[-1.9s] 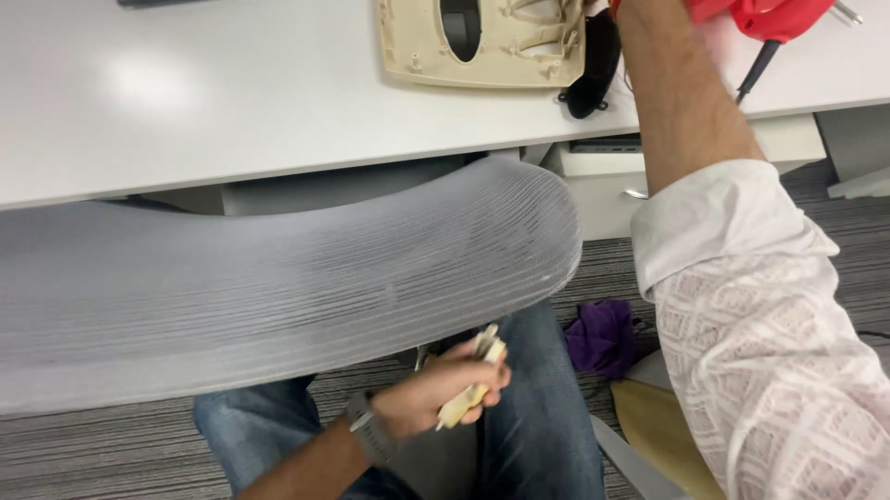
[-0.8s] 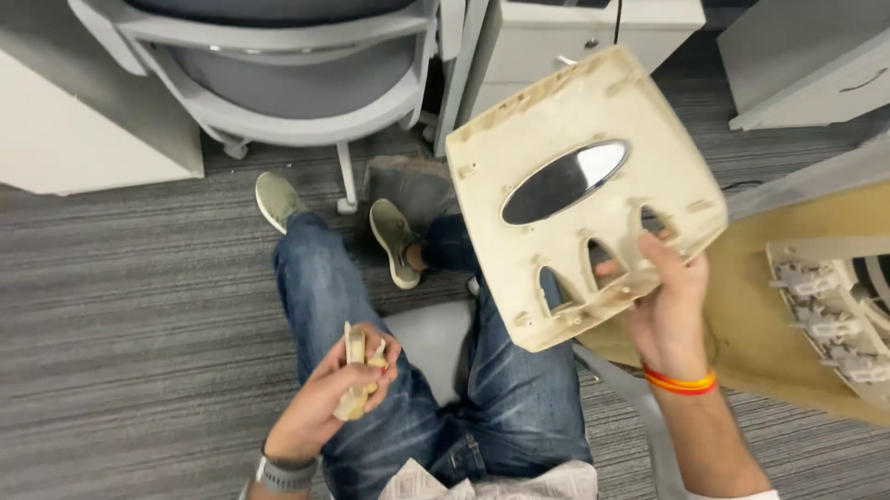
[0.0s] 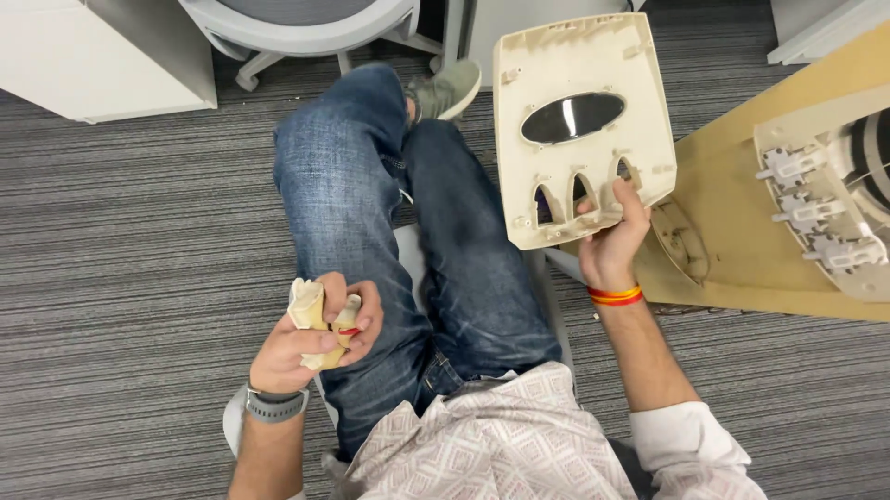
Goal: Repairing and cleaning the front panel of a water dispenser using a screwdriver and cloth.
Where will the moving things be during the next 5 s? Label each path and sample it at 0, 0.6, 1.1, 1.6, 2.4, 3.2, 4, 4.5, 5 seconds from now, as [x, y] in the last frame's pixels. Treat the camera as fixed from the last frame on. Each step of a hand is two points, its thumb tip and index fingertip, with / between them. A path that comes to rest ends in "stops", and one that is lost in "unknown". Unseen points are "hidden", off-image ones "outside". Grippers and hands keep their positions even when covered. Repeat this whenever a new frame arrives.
cream plastic front panel with oval window: [581, 128] [536, 169] [456, 243] [470, 236] stops
bunch of cream plastic tap levers: [323, 325] [257, 291] [303, 289] [300, 262] hidden [334, 281] [356, 277] stops
cream triangular tap lever: hidden hidden hidden hidden [425, 329] [469, 292] [441, 292] stops
left hand: [327, 338]/[321, 318] [253, 296]/[249, 289] [309, 292]/[304, 284] [321, 272]/[307, 262] [436, 348]/[427, 315] [371, 278]/[356, 252] [392, 276]/[391, 257] stops
right hand: [624, 181]/[621, 172] [596, 208]/[579, 195] [533, 293]/[523, 283] [608, 263]/[617, 247] [491, 342]/[505, 298] [481, 275]/[479, 245] [444, 278]/[441, 260] [444, 271]/[437, 257] [449, 278]/[443, 260]

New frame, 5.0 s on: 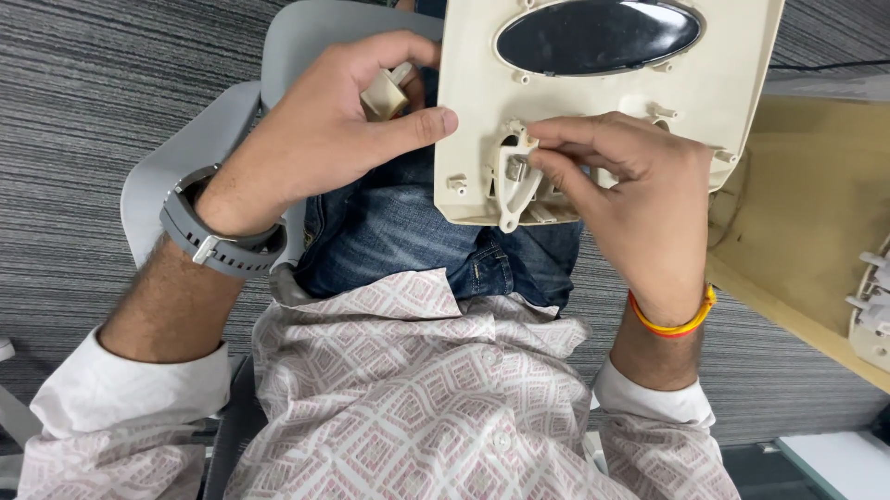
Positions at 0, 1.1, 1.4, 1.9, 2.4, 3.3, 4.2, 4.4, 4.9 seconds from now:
cream plastic front panel with oval window: [605, 89] [583, 95] [572, 97] [575, 98] [573, 98] [568, 102] stops
cream triangular tap lever: [515, 176] [846, 159] [689, 166] [654, 155] [644, 147] [648, 157] [635, 162] stops
left hand: [453, 124]/[453, 86] [441, 118]/[445, 85] [438, 102]/[443, 67] [439, 109]/[443, 68] [440, 112]/[444, 70] [433, 109]/[438, 73] [436, 112]/[442, 76] [438, 113]/[444, 80] [437, 120]/[441, 86]
right hand: [537, 151]/[544, 117] [828, 177]/[889, 115] [721, 166]/[734, 153] [673, 157]/[691, 150] [661, 151]/[675, 148] [663, 166]/[682, 154] [654, 168]/[670, 161] [653, 170]/[672, 162] [648, 186]/[678, 176]

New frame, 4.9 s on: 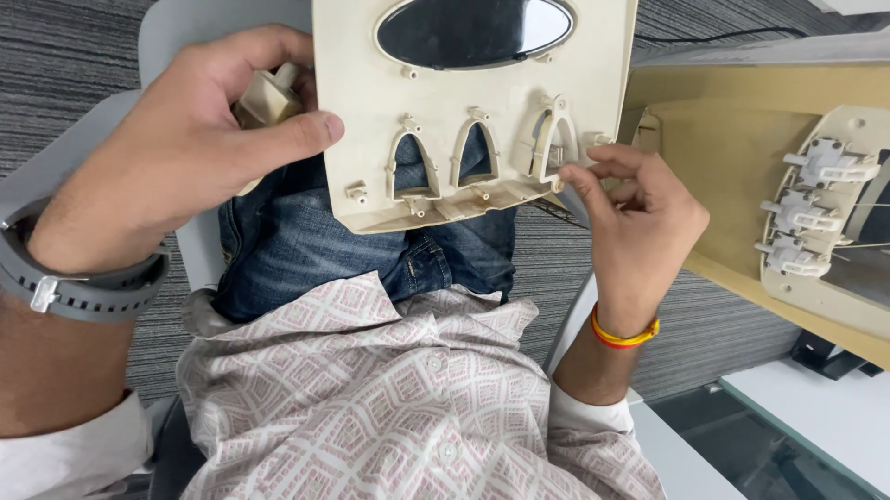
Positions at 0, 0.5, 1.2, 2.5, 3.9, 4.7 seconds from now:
bunch of cream plastic tap levers: [268, 99] [270, 100] [277, 112] [286, 115] [298, 125] [290, 128]
cream triangular tap lever: [555, 142] [557, 140] [542, 132] [576, 102] [572, 114] [575, 114]
left hand: [335, 126]/[337, 88] [329, 128]/[339, 71] [327, 122]/[348, 102] [334, 136]/[353, 114] [340, 147]/[359, 121] [333, 150]/[352, 121]
right hand: [571, 165]/[598, 153] [557, 188]/[588, 167] [535, 176]/[566, 143] [596, 148]/[578, 126] [592, 116]/[562, 91] [548, 99]/[584, 85]

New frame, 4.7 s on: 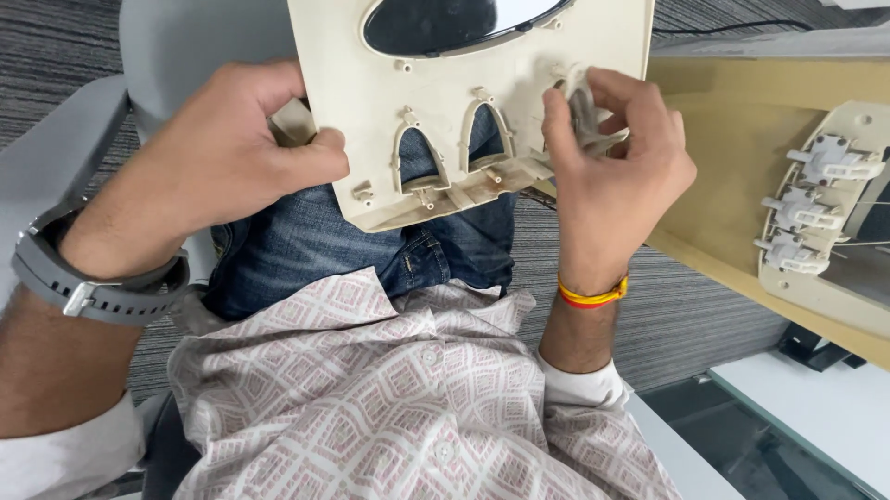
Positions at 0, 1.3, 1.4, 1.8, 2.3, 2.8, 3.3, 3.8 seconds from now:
cream triangular tap lever: [584, 111] [603, 151] [574, 160] [604, 128] [571, 122] [574, 119] [564, 116] [572, 133]
right hand: [556, 96]/[594, 81] [643, 132]/[686, 105] [604, 148]/[638, 128] [600, 147]/[632, 113] [586, 130]/[609, 111] [584, 129]/[599, 120] [579, 122]/[595, 118] [580, 138]/[592, 132]

